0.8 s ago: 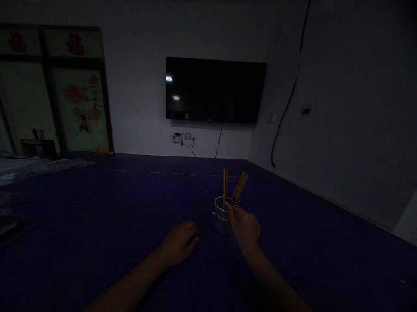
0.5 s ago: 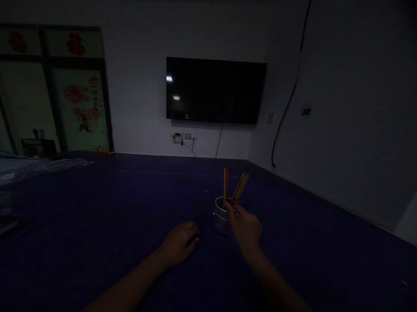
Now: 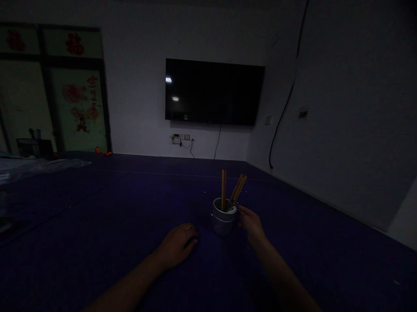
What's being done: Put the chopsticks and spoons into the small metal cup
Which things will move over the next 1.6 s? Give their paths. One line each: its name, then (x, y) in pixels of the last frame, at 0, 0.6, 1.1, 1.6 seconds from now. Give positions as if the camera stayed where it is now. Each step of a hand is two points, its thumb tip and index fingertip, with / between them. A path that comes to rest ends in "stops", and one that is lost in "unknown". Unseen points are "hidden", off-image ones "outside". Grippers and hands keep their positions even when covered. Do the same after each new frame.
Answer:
small metal cup with chopsticks: (224, 217) (223, 215) (255, 210) hidden
right hand: (239, 213)/(235, 204) (218, 225)/(222, 206) (240, 207)/(256, 202) unknown

